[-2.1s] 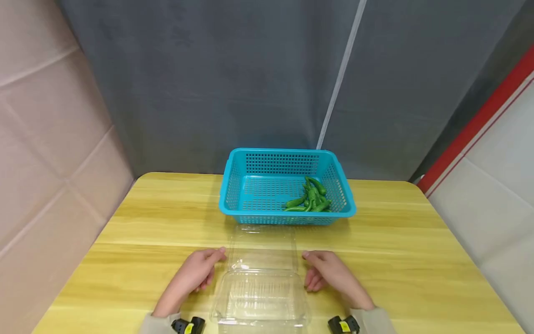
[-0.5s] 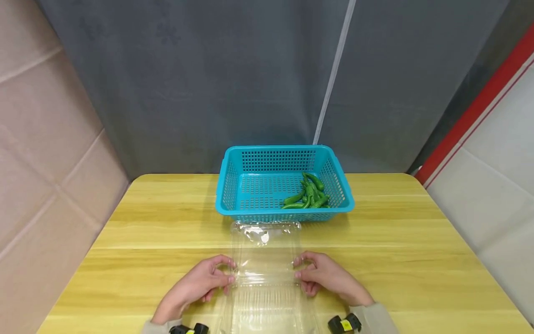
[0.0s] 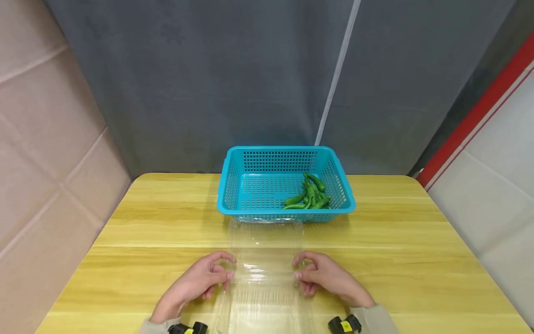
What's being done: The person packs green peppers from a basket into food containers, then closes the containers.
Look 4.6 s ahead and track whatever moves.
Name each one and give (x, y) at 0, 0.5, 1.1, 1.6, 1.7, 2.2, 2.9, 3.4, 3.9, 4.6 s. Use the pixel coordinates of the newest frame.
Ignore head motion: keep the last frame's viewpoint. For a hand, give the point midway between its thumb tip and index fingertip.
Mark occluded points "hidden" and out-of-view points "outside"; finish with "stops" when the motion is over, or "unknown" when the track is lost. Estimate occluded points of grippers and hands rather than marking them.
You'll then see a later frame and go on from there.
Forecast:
clear plastic clamshell container: (264, 282) (260, 274) (258, 267) (256, 261) (257, 261) (255, 250) (257, 245) stops
left hand: (233, 271) (229, 259) (224, 254) (222, 247) (222, 245) (217, 239) (225, 238) stops
right hand: (294, 275) (288, 260) (287, 259) (286, 268) (286, 268) (284, 254) (284, 246) stops

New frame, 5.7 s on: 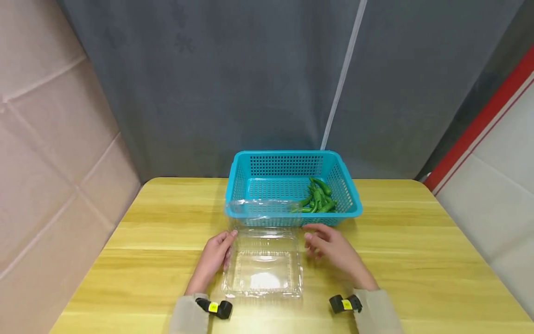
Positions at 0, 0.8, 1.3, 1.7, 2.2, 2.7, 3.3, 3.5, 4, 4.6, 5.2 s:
right hand: (305, 233) (321, 205) (325, 201) (328, 200) (324, 205) (329, 207) (327, 208) (326, 209) (325, 211) (325, 208) (322, 206)

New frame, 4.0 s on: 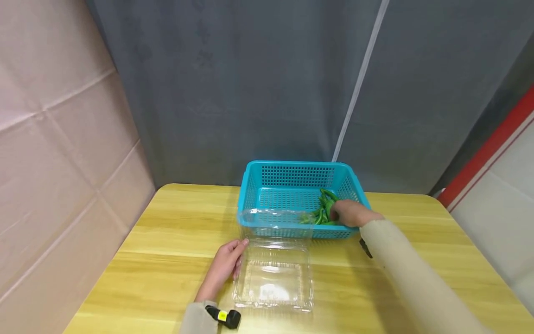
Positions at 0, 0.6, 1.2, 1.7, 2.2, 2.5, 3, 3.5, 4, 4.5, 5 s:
long green pepper: (329, 216) (330, 220) (327, 215) (330, 206) (333, 205) (332, 205) (334, 204) (332, 203) (330, 200) (315, 204) (296, 217)
right hand: (334, 221) (335, 218) (332, 217) (333, 210) (336, 209) (336, 209) (339, 209) (337, 208) (335, 205) (320, 212) (302, 225)

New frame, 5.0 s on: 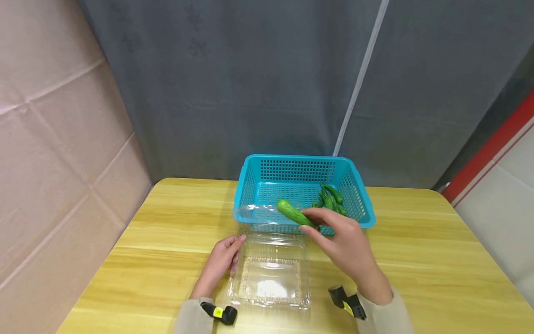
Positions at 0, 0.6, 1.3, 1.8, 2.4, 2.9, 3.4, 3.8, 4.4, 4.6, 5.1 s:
long green pepper: (296, 215) (273, 239) (270, 242) (271, 244) (269, 245) (268, 251) (265, 254) (264, 253) (263, 261) (262, 263) (261, 266)
right hand: (302, 224) (276, 246) (273, 245) (274, 247) (274, 249) (272, 254) (270, 257) (269, 257) (267, 262) (267, 264) (268, 266)

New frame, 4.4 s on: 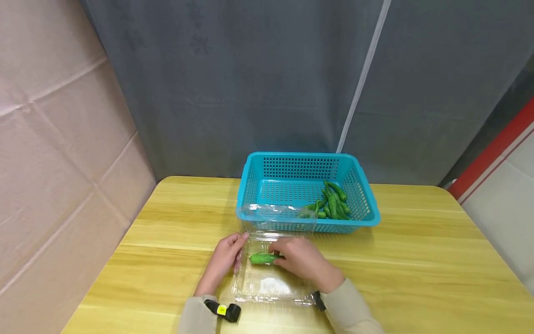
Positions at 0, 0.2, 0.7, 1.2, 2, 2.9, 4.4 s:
right hand: (271, 260) (271, 262) (271, 264) (272, 266) (271, 264) (275, 253) (330, 199)

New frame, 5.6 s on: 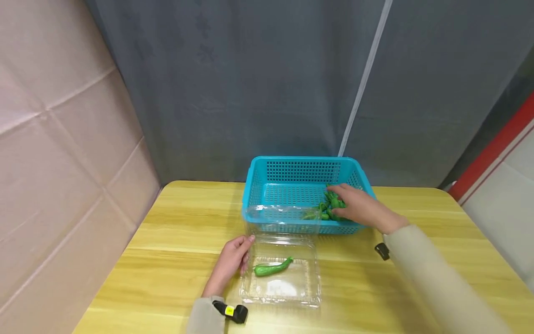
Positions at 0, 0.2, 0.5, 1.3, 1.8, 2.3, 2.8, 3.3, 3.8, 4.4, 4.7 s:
curved green pepper: hidden hidden hidden hidden hidden hidden (334, 209) (335, 207) (331, 201) (322, 197) (321, 196)
right hand: (329, 201) (329, 201) (329, 197) (335, 195) (330, 203) (333, 208) (333, 205) (336, 200) (333, 194) (324, 191) (325, 193)

